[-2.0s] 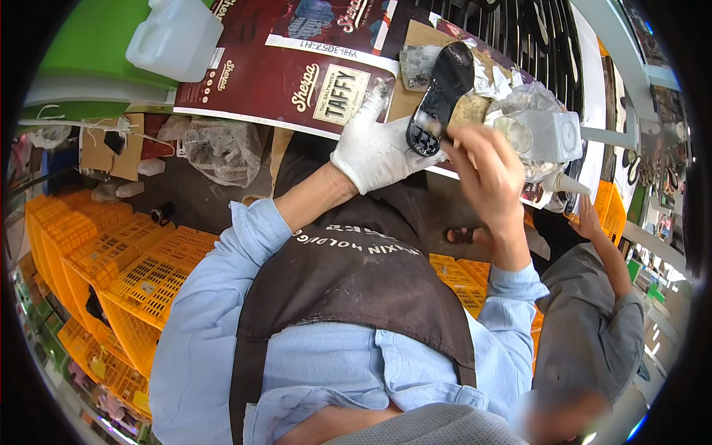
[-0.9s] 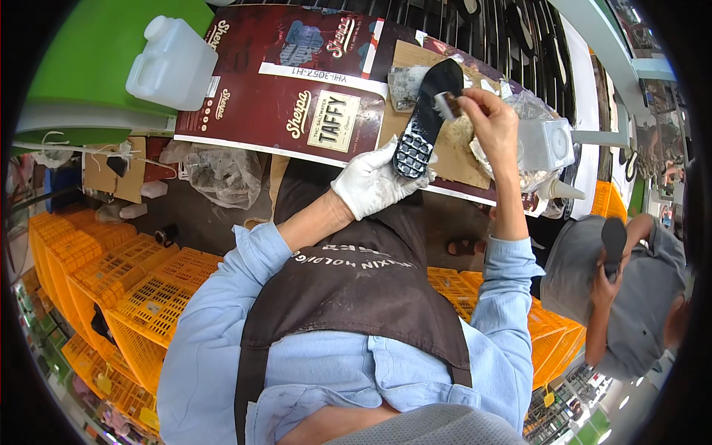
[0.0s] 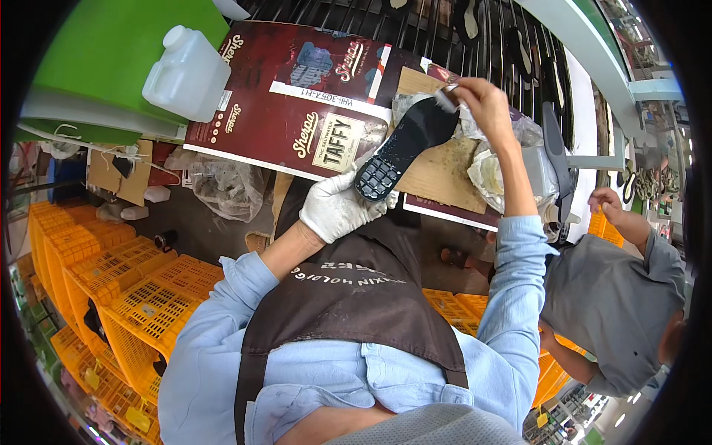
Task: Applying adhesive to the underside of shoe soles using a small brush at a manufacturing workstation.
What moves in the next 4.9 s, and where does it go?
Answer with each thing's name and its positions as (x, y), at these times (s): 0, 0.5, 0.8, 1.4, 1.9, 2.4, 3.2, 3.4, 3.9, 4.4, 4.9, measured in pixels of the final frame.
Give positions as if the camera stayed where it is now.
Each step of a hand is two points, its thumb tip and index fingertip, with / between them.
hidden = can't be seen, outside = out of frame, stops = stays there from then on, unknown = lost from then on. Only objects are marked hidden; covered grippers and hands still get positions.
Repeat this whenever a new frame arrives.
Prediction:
small adhesive brush: (447, 98) (408, 122) (398, 129) (502, 171) (478, 207) (449, 227) (470, 224) (511, 213) (502, 172) (503, 173) (509, 175)
black shoe sole: (405, 145) (396, 153) (394, 153) (428, 104) hidden hidden hidden hidden hidden hidden hidden
black shoe sole: (558, 161) (558, 161) (558, 161) (558, 161) (558, 161) (558, 161) (498, 128) (382, 88) (336, 102) (339, 97) (398, 108)
left hand: (347, 164)/(377, 153) (341, 163)/(369, 145) (340, 160)/(373, 149) (341, 171)/(390, 126) (607, 28)/(615, 46) (547, 240)/(532, 251) (482, 170)/(480, 169) (356, 118)/(369, 118) (313, 136)/(327, 132) (305, 116)/(336, 117) (375, 161)/(371, 126)
right hand: (462, 90)/(462, 84) (423, 108)/(416, 99) (413, 115)/(404, 105) (513, 175)/(516, 165) (489, 214)/(494, 204) (459, 228)/(460, 224) (480, 230)/(485, 221) (520, 221)/(525, 215) (506, 172)/(510, 169) (504, 174)/(512, 167) (512, 180)/(517, 173)

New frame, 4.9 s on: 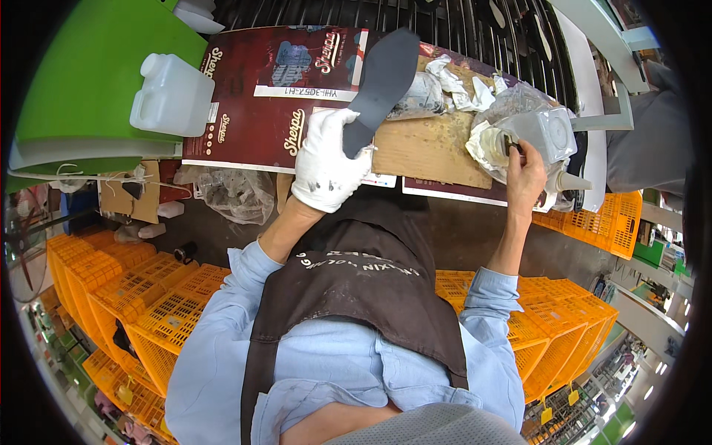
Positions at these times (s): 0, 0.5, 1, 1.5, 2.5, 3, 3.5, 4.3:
small adhesive brush: (512, 145) (512, 147) (511, 147) (475, 107) (466, 79) (436, 80) (433, 71) (390, 105)
black shoe sole: (379, 91) (395, 83) (396, 101) (411, 121) (407, 126) (400, 128) (394, 128) (383, 138)
left hand: (363, 149)/(352, 114) (371, 151)/(361, 115) (356, 122)/(390, 122) (383, 155)/(407, 153) (391, 178)/(405, 162) (374, 179)/(392, 161) (363, 175)/(380, 159) (359, 171)/(379, 155)
right hand: (515, 149)/(520, 142) (515, 153)/(522, 146) (513, 154)/(520, 146) (487, 117)/(493, 104) (463, 77)/(469, 70) (451, 69)/(453, 61) (445, 63)/(442, 54) (397, 90)/(388, 82)

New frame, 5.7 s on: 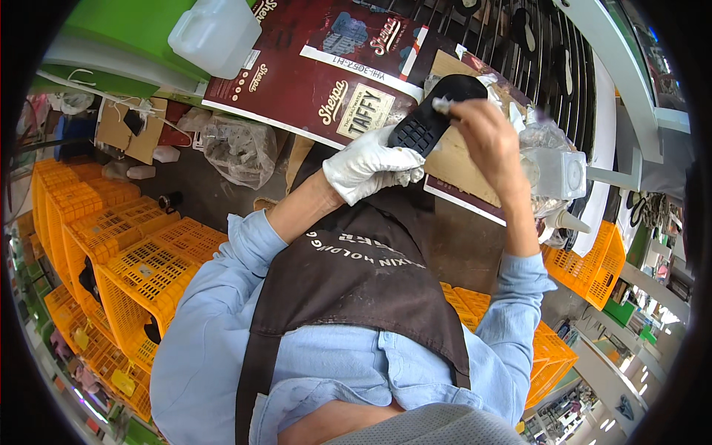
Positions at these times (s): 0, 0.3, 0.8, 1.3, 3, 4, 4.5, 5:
small adhesive brush: (444, 107) (444, 118) (427, 164) (433, 150) (508, 93) (435, 94) (421, 100) (440, 64)
black shoe sole: (434, 117) (438, 120) (445, 117) (452, 118) (442, 121) (417, 125) (414, 126) (421, 116)
left hand: (416, 154)/(423, 141) (380, 107)/(425, 120) (384, 103)/(444, 122) (396, 108)/(448, 122) (396, 137)/(422, 134) (357, 131)/(392, 129) (360, 129)/(393, 125) (358, 123)/(396, 120)
right hand: (458, 120)/(456, 107) (462, 134)/(463, 118) (440, 183)/(440, 170) (445, 172)/(446, 155) (506, 90)/(507, 84) (455, 74)/(450, 63) (432, 86)/(426, 76) (453, 65)/(451, 53)

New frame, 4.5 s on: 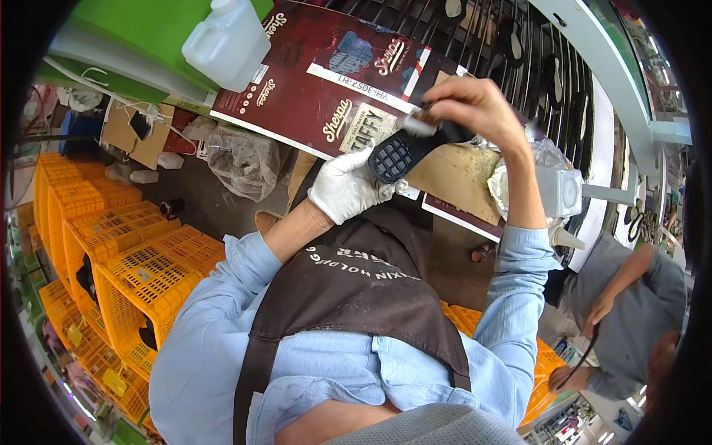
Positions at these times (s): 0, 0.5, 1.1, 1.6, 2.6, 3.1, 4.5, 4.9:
small adhesive brush: (422, 121) (441, 86) (500, 170) (501, 220) (481, 222) (514, 208) (523, 192) (528, 184)
black shoe sole: (414, 146) (421, 137) (436, 136) hidden hidden hidden hidden hidden
black shoe sole: hidden (645, 263) (645, 263) (645, 263) (616, 208) (474, 200) (419, 133) (482, 141)
left hand: (362, 147)/(394, 144) (360, 142)/(397, 139) (384, 170)/(408, 134) (625, 47)/(633, 56) (541, 140)/(538, 140) (385, 89)/(392, 91) (367, 165)/(375, 145) (431, 188)/(439, 165)
right hand: (432, 108)/(427, 98) (453, 87)/(452, 76) (514, 176)/(519, 164) (512, 228)/(518, 219) (492, 228)/(499, 219) (523, 216)/(529, 209) (522, 197)/(532, 191) (532, 193)/(536, 184)

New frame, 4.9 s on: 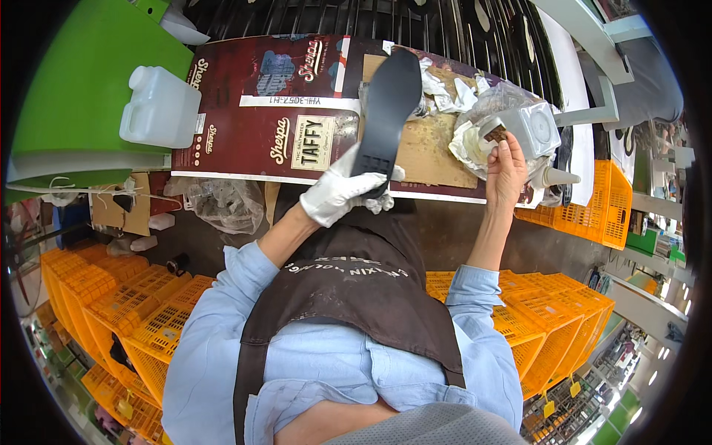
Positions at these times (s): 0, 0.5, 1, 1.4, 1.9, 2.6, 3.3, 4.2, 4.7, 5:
small adhesive brush: (495, 135) (407, 83) (421, 97) (416, 97) (418, 74) (388, 74) (365, 116) (346, 157) (394, 146) (385, 157)
black shoe sole: (385, 120) (392, 131) (388, 132) (384, 136) (381, 134) (375, 135) (362, 148) (370, 151) (375, 131) (380, 135)
left hand: (382, 177)/(387, 150) (386, 187)/(394, 164) (379, 183)/(386, 167) (371, 185)/(379, 168) (362, 186)/(371, 167) (357, 182)/(367, 165) (355, 176)/(365, 156) (359, 188)/(365, 152) (362, 184)/(376, 151) (312, 140)/(382, 141)
right hand: (502, 142)/(504, 132) (420, 92)/(418, 76) (435, 92)/(435, 82) (436, 82)/(437, 73) (430, 67)/(428, 59) (396, 64)/(392, 57) (372, 99)/(364, 90) (357, 140)/(346, 129) (412, 150)/(407, 131) (407, 179)/(400, 166)

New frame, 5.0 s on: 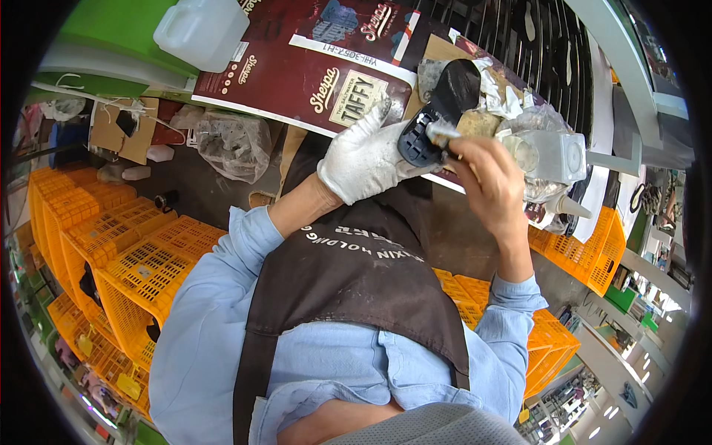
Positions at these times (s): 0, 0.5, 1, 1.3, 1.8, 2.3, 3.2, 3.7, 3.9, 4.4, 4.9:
small adhesive brush: (443, 135) (428, 189) (453, 138) (442, 155) (416, 185) (495, 104) (486, 89) (469, 78) (482, 63) (438, 73) (417, 103)
black shoe sole: (441, 112) (452, 118) (461, 118) (461, 118) (457, 118) (445, 112) (435, 115) (426, 112) (425, 111) (417, 112) (411, 121)
left hand: (371, 96)/(440, 119) (391, 103)/(452, 134) (396, 104)/(458, 133) (391, 100)/(459, 134) (395, 104)/(455, 138) (398, 126)/(429, 134) (376, 127)/(404, 127) (360, 122)/(393, 124) (357, 118)/(388, 118) (356, 114)/(390, 114) (356, 109)/(393, 107)
right hand: (456, 163)/(458, 148) (438, 205)/(443, 193) (452, 163)/(461, 150) (447, 178)/(455, 164) (428, 196)/(433, 181) (504, 102)/(508, 98) (501, 86)/(503, 80) (484, 74)/(480, 67) (492, 60)/(491, 53) (458, 66)/(455, 56) (436, 91)/(430, 80)

